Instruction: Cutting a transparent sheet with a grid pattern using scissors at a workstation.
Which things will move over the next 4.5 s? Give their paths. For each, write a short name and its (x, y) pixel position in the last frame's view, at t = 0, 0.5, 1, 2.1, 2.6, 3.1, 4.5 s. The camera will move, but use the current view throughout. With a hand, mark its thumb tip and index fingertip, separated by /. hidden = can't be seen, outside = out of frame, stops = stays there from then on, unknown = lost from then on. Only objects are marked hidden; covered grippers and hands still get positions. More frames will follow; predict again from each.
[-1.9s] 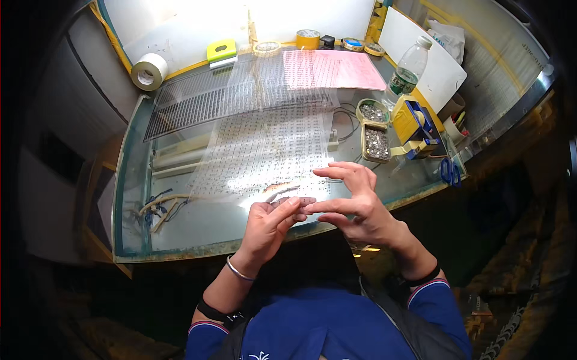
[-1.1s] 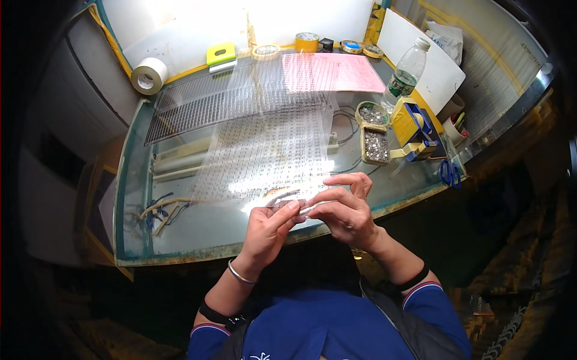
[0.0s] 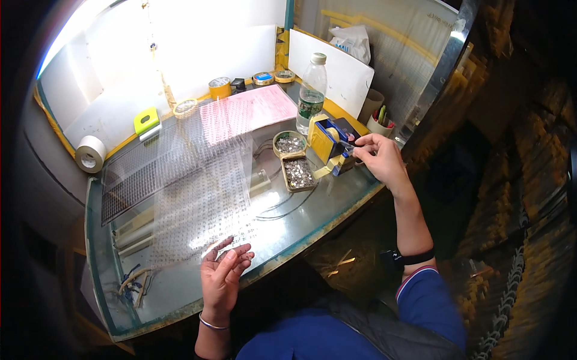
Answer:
right hand: (357, 151)/(357, 146) (276, 228)/(277, 225) (261, 226)/(259, 223) (253, 222)/(257, 235) (352, 140)/(353, 137) (348, 143)/(351, 146) (255, 257)/(257, 251)

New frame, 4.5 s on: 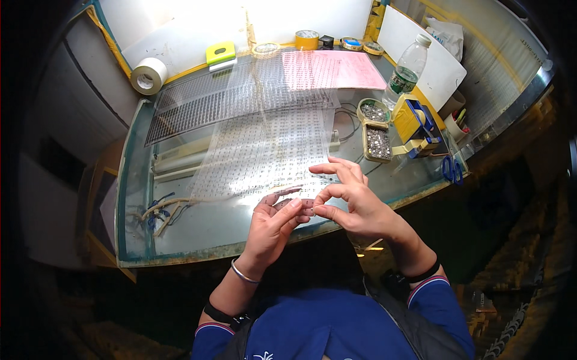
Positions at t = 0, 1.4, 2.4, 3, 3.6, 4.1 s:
transparent printed grid sheet: (266, 148) (201, 151) (245, 154) (244, 156) (244, 156) (237, 165)
green-handled scissors: (462, 117) (462, 117) (462, 117) (486, 105) (305, 251) (414, 267)
left hand: (296, 200)/(302, 189) (162, 223)/(160, 211) (127, 217)/(114, 211) (191, 222)/(184, 209) (299, 240)/(320, 230) (281, 219)/(253, 181)
right hand: (319, 213)/(322, 208) (369, 173)/(372, 170) (458, 143)/(462, 134) (475, 101)/(487, 97) (358, 266)/(354, 249) (391, 276)/(378, 280)

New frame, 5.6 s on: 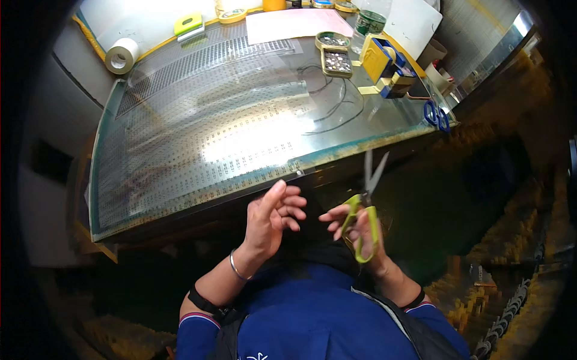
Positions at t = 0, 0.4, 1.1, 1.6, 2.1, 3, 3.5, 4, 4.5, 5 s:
transparent printed grid sheet: (207, 148) (225, 145) (237, 141) (234, 143) (231, 146) (219, 153) (218, 153) (220, 158) (223, 165) (228, 172)
green-handled scissors: (366, 202) (336, 218) (332, 206) (330, 205) (331, 212) (334, 228) (334, 227) (334, 223) (338, 219) (345, 213)
left hand: (280, 186)/(297, 190) (304, 182)/(316, 188) (324, 180)/(330, 183) (327, 182)/(331, 186) (321, 186)/(322, 192) (312, 203)/(312, 207) (315, 206)/(315, 213) (319, 220)/(320, 226) (324, 230)/(324, 238) (332, 244)/(331, 252)
right hand: (361, 212)/(333, 213) (329, 229)/(307, 231) (321, 216)/(302, 216) (317, 213)/(302, 210) (317, 224)/(305, 230) (323, 243)/(326, 254) (322, 239)/(330, 253) (324, 235)/(330, 250) (328, 231)/(328, 243) (331, 223)/(332, 239)

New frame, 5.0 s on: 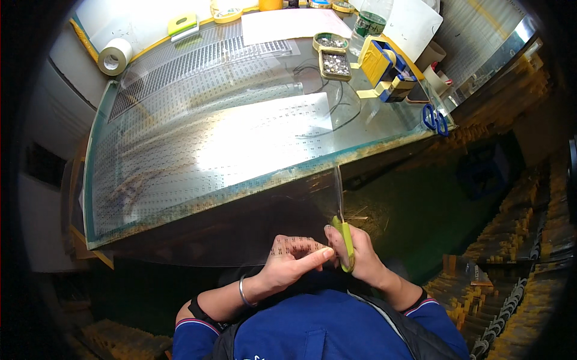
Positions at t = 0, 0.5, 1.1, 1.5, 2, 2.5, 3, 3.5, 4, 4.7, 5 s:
transparent printed grid sheet: (224, 184) (228, 190) (232, 193) (235, 195) (238, 195) (226, 180) (193, 161) (210, 173) (212, 175) (204, 161) (145, 112)
green-handled scissors: (342, 220) (347, 213) (352, 200) (358, 192) (364, 182) (377, 162) (308, 223) (312, 215) (312, 218) (340, 219) (342, 202)
left hand: (330, 251)/(329, 258) (335, 262)/(332, 268) (338, 271)/(333, 279) (339, 276)/(333, 283) (340, 280)/(331, 289) (324, 269)/(321, 277) (226, 234)/(236, 216) (294, 201)/(302, 206) (298, 207)/(304, 212) (255, 227)/(265, 229) (121, 239)/(111, 226)
right hand: (328, 230)/(330, 245) (333, 221)/(334, 238) (338, 208)/(338, 223) (343, 201)/(343, 218) (349, 187)/(348, 203) (360, 170)/(361, 192) (295, 236)/(299, 250) (309, 225)/(282, 235) (304, 229)/(286, 237) (338, 232)/(322, 247) (330, 216)/(318, 223)

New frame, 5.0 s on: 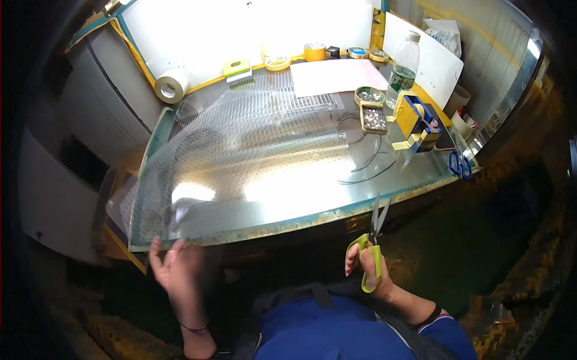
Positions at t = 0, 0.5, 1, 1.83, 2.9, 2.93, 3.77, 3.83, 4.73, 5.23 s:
transparent printed grid sheet: hidden (238, 180) (254, 194) (269, 193) (270, 195) (270, 195) (276, 206) (271, 204) (270, 199) (268, 199)
green-handled scissors: (373, 239) (403, 210) (388, 229) (359, 247) (361, 254) (361, 256) (422, 182) (414, 189) (351, 244) (349, 246)
left hand: (172, 251)/(162, 238) (133, 247)/(130, 233) (323, 264)/(330, 265) (356, 230)/(357, 237) (352, 236)/(352, 244) (351, 238)/(351, 244) (311, 292)/(311, 298) (273, 282)/(280, 290) (325, 239)/(331, 237) (326, 240)/(332, 243)
right hand: (362, 251)/(352, 257) (373, 226)/(374, 230) (375, 234)/(359, 242) (349, 254)/(335, 250) (353, 264)/(338, 271) (355, 266)/(339, 275) (376, 190)/(390, 192) (368, 203)/(382, 203) (345, 252)/(324, 260) (343, 253)/(323, 262)

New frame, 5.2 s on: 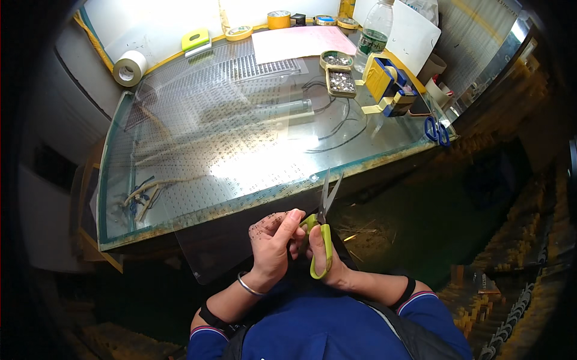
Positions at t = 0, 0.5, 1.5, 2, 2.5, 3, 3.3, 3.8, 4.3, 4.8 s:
transparent printed grid sheet: (225, 171) (227, 169) (168, 97) (211, 89) stops
transparent printed grid sheet: hidden hidden (196, 157) (203, 167) (208, 186) (197, 193) (131, 169) (198, 174) (213, 173) (217, 179)
green-handled scissors: (322, 220) (330, 237) (369, 211) (358, 204) (352, 178) (361, 210) (359, 207) (349, 214) (324, 233) (320, 224)
left hand: (296, 213)/(302, 217) (290, 224)/(295, 226) (102, 174)/(101, 165) (221, 227)/(195, 185) (290, 266)/(291, 258) (225, 232)/(253, 239) (137, 249)/(152, 213) (269, 196)/(287, 198) (299, 200)/(308, 204) (313, 204)/(319, 208)
right hand: (315, 227)/(295, 238) (330, 251)/(318, 264) (360, 222)/(348, 232) (334, 219)/(333, 225) (328, 195)/(328, 202) (352, 218)/(331, 228) (353, 215)/(330, 225) (341, 223)/(326, 233) (317, 245)/(304, 247) (309, 235)/(298, 235)

